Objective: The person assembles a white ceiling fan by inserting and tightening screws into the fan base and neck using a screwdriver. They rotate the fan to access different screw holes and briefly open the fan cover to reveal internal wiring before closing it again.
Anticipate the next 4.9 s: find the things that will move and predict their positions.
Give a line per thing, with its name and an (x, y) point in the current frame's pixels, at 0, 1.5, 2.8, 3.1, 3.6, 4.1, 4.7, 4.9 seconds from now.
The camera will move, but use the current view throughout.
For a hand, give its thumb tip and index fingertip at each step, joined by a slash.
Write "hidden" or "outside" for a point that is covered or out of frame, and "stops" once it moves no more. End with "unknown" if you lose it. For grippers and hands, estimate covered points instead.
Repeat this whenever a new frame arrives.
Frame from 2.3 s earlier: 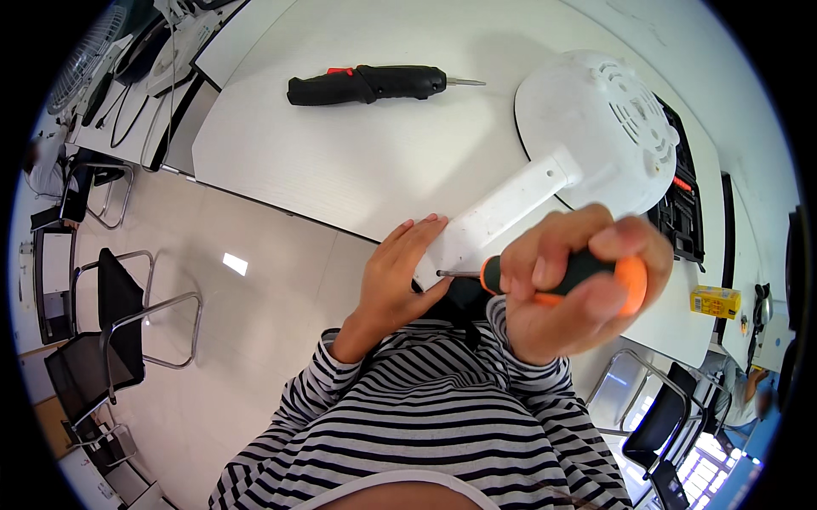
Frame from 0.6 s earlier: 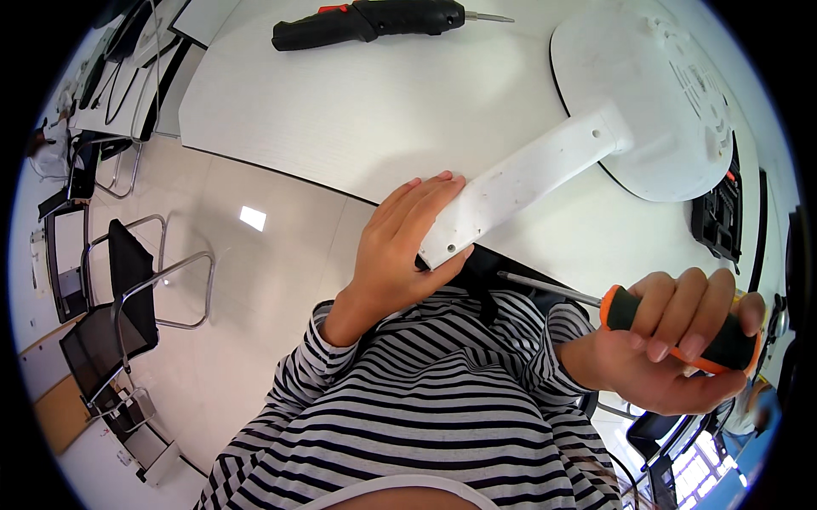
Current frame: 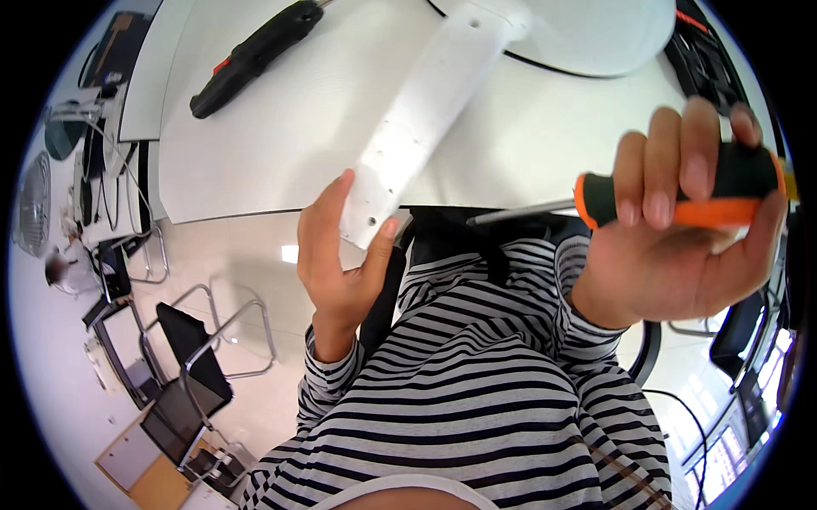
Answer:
white round fan housing with neck: (536, 19) outside outside outside outside outside outside outside
orange and dark green screwdriver: (625, 199) (663, 141) (656, 196) (649, 231) (681, 251) (633, 254) (646, 279) (614, 263)
left hand: (390, 219)/(349, 177) (396, 192)/(374, 159) (532, 230)/(498, 148) (533, 231)/(496, 148) (629, 252)/(622, 181) (608, 261)/(625, 183) (624, 270)/(632, 199) (617, 298)/(622, 212)
right hand: (776, 215)/(736, 108) (680, 75)/(646, 63) unknown

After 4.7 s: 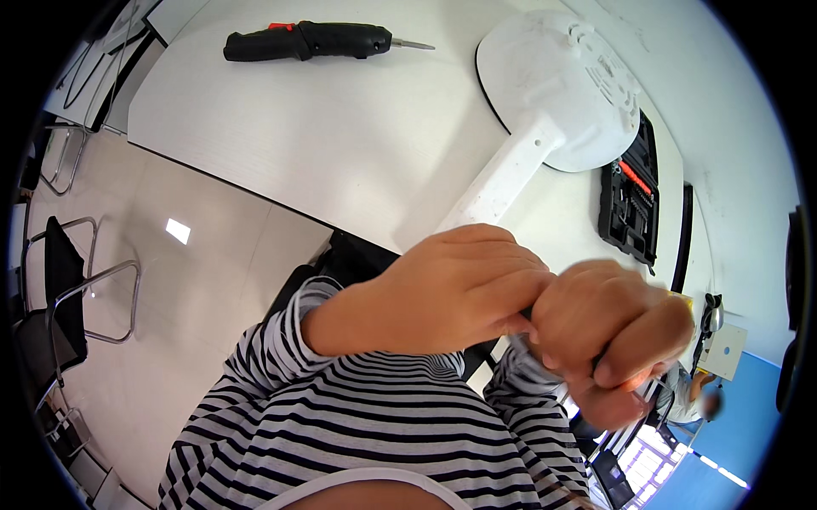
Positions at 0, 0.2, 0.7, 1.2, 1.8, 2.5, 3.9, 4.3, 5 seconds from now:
orange and dark green screwdriver: (549, 326) (532, 318) (554, 340) (543, 330) (538, 337) (558, 320) (573, 306) (556, 317) (607, 251)
left hand: (524, 328)/(542, 290) (521, 342)/(536, 295) (523, 327)/(545, 290) (517, 336)/(543, 299) (507, 339)/(537, 301) (427, 302)/(427, 235) (422, 296)/(424, 235) (429, 302)/(440, 245) (348, 317)/(328, 282)
right hand: (620, 439)/(599, 387) (584, 469)/(582, 420) (611, 403)/(599, 367) (632, 444)/(589, 396) (581, 482)/(578, 419) (570, 430)/(612, 372) (532, 398)/(624, 285) (570, 410)/(640, 294) (697, 334)/(716, 222)

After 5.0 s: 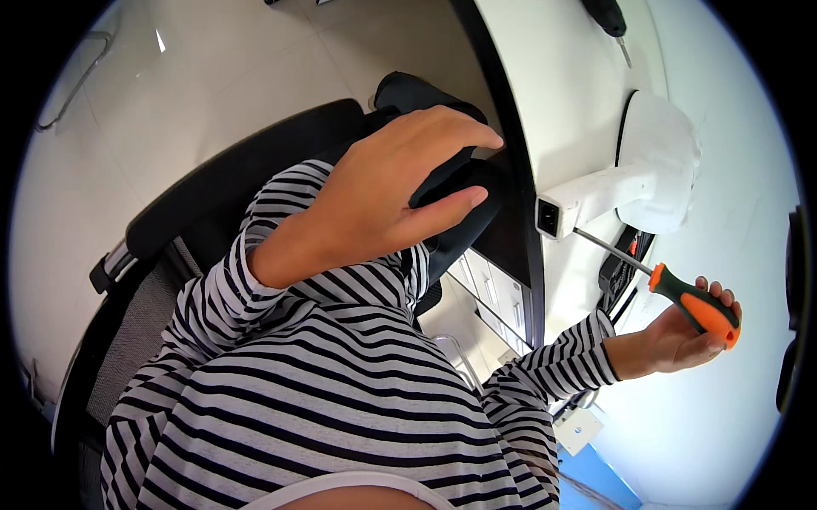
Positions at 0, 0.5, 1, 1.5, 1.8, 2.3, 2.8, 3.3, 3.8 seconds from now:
white round fan housing with neck: (651, 168) (651, 168) (651, 168) (648, 203) (645, 203) (655, 202) (635, 152) (607, 122) (562, 108)
orange and dark green screwdriver: (670, 286) (669, 271) (640, 330) (567, 357) (565, 346) (559, 335) (568, 318) (572, 322) (633, 378)
left hand: (470, 197)/(493, 145) (469, 197)/(487, 151) (509, 241)/(549, 206) (497, 264)/(550, 226) (498, 263)/(549, 224) (514, 282)/(551, 245) (452, 111)/(527, 71) (505, 68)/(538, 22) (500, 8)/outside
right hand: (716, 351)/(731, 306) (726, 304)/(725, 274) (694, 387)/(682, 351) (613, 391)/(600, 373) (613, 373)/(600, 358) (609, 361)/(595, 347) (603, 340)/(589, 328) (603, 338)/(589, 327) (647, 407)/(642, 393)

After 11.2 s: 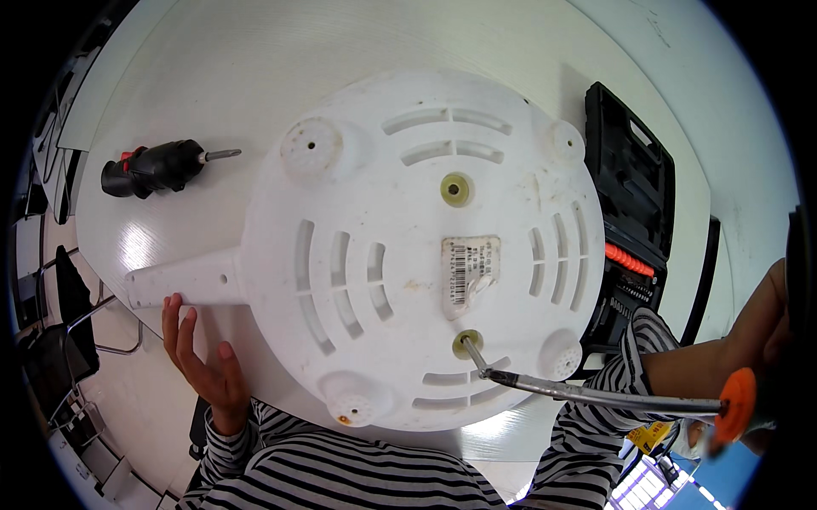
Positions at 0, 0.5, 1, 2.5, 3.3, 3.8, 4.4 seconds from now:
white round fan housing with neck: (411, 255) (413, 254) (415, 250) (411, 234) (416, 231) (429, 229) (437, 227)
orange and dark green screwdriver: hidden hidden (694, 407) (737, 435) (733, 324) (726, 295) (727, 316)
small silver screw: hidden hidden (475, 334) (433, 453) (489, 340) (504, 301) (516, 307)
left hand: (218, 340)/(185, 307) (218, 341)/(185, 309) (222, 338)/(189, 306) (234, 325)/(205, 295) (232, 324)/(197, 292) (275, 273)/(243, 216) (282, 273)/(247, 222)

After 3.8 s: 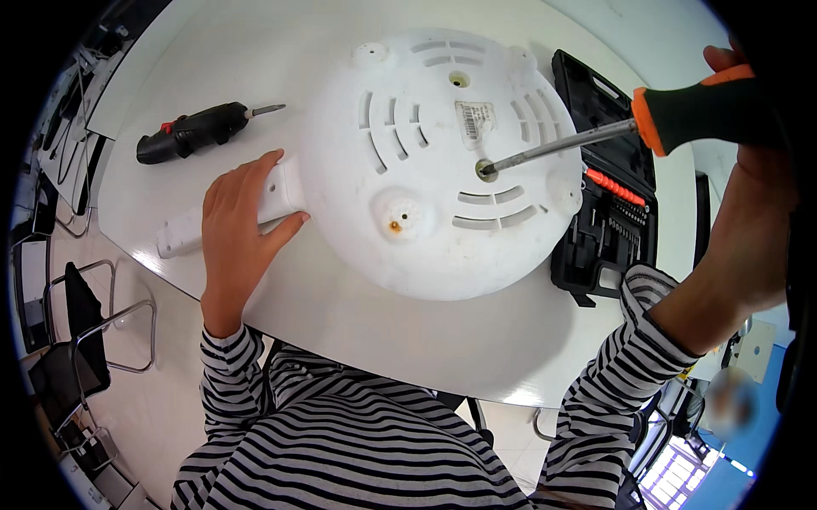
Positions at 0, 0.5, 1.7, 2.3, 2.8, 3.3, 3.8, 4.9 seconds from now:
white round fan housing with neck: (426, 166) (433, 164) (465, 171) (467, 170) (467, 168) (477, 165) (481, 156) (483, 153)
orange and dark green screwdriver: (654, 121) (667, 141) hidden hidden (695, 157) (716, 216) (722, 203) (743, 209)
left hand: (298, 212)/(278, 155) (304, 212)/(281, 159) (321, 204)/(308, 145) (327, 200)/(311, 142) (328, 200)/(312, 143) (339, 199)/(318, 142) (345, 191)/(323, 134) (350, 187)/(328, 134)

